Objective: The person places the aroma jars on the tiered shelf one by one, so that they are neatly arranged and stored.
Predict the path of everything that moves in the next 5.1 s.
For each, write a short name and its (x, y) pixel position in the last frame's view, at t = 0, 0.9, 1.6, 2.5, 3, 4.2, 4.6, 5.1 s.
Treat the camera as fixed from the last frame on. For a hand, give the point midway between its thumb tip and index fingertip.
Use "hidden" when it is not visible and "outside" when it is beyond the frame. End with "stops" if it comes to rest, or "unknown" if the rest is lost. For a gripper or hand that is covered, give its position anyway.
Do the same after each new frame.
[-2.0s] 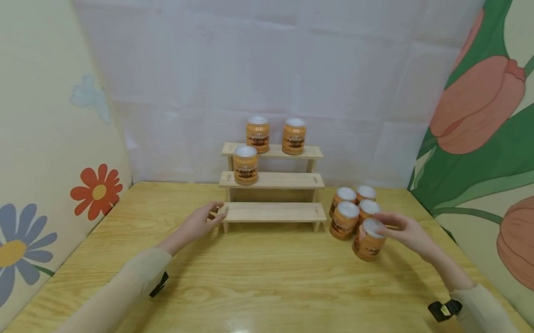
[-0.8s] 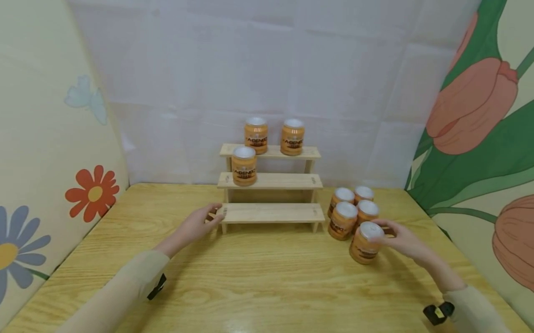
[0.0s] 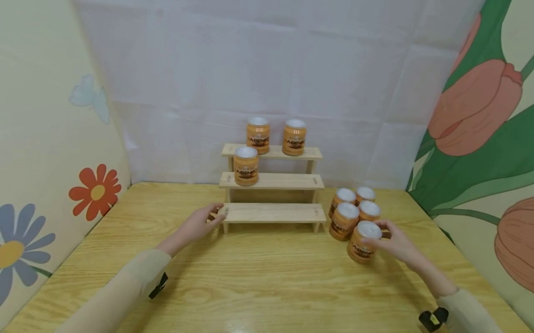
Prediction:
orange aroma jar with white lid: (364, 242) (357, 214) (328, 184) (290, 167) (280, 170) stops
right hand: (348, 230) (343, 199) (314, 169) (274, 154) (265, 155) (260, 154) (259, 155) (266, 160)

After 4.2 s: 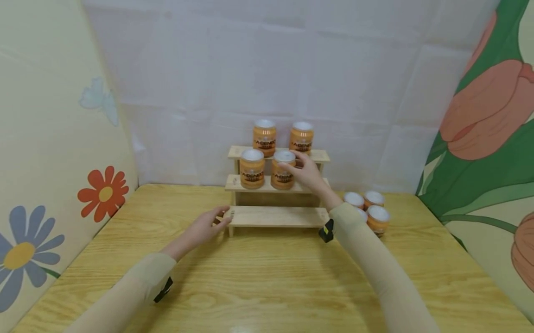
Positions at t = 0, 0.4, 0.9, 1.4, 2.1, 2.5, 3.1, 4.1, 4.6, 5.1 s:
orange aroma jar with white lid: (360, 217) (360, 217) (360, 217) (360, 217) (360, 217) (360, 217) (356, 232) (356, 233) stops
right hand: (266, 156) (266, 158) (273, 163) (292, 174) (318, 189) (328, 199) (332, 207) (331, 210) (331, 214) (331, 219)

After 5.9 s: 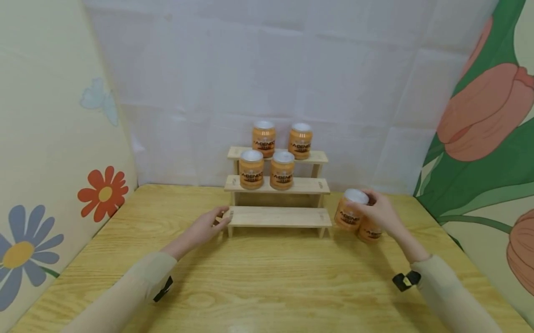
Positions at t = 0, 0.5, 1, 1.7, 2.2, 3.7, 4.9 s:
orange aroma jar with white lid: (351, 210) (343, 188) (328, 177) (319, 174) (316, 173) stops
right hand: (333, 196) (325, 175) (310, 164) (303, 161) (302, 161) (304, 161) (351, 193)

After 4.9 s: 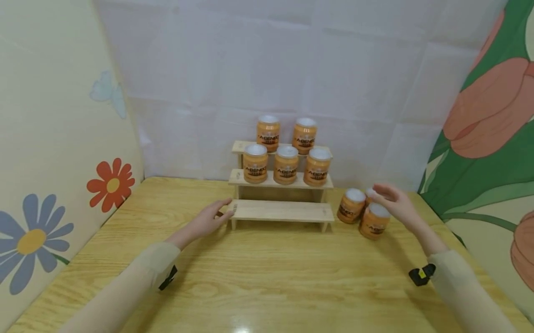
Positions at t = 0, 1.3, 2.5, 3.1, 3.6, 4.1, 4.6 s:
orange aroma jar with white lid: (375, 221) (373, 226) (359, 217) (328, 201) (298, 194) (272, 195) (257, 197)
right hand: (354, 189) (355, 211) (343, 201) (313, 186) (281, 180) (256, 181) (238, 183)

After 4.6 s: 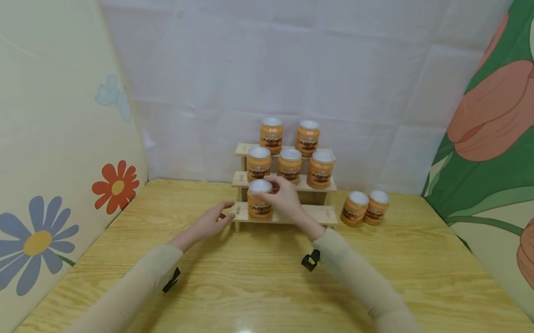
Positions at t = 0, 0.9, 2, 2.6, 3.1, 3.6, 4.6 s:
right hand: (242, 185) (236, 185) (250, 186) (293, 189) (325, 188) (338, 191) (337, 201)

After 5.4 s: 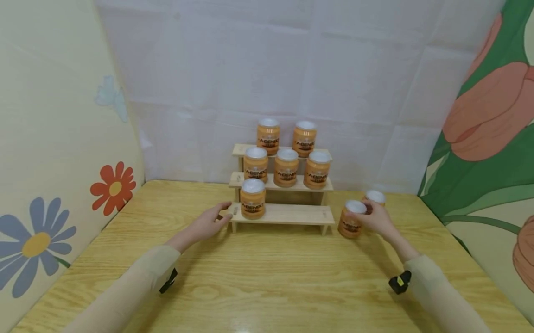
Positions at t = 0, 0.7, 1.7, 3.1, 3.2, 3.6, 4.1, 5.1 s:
orange aroma jar with white lid: (352, 219) (341, 203) (296, 200) (285, 201) stops
right hand: (334, 207) (327, 190) (280, 188) (269, 189) (269, 190) (273, 191) (292, 188) (351, 183)

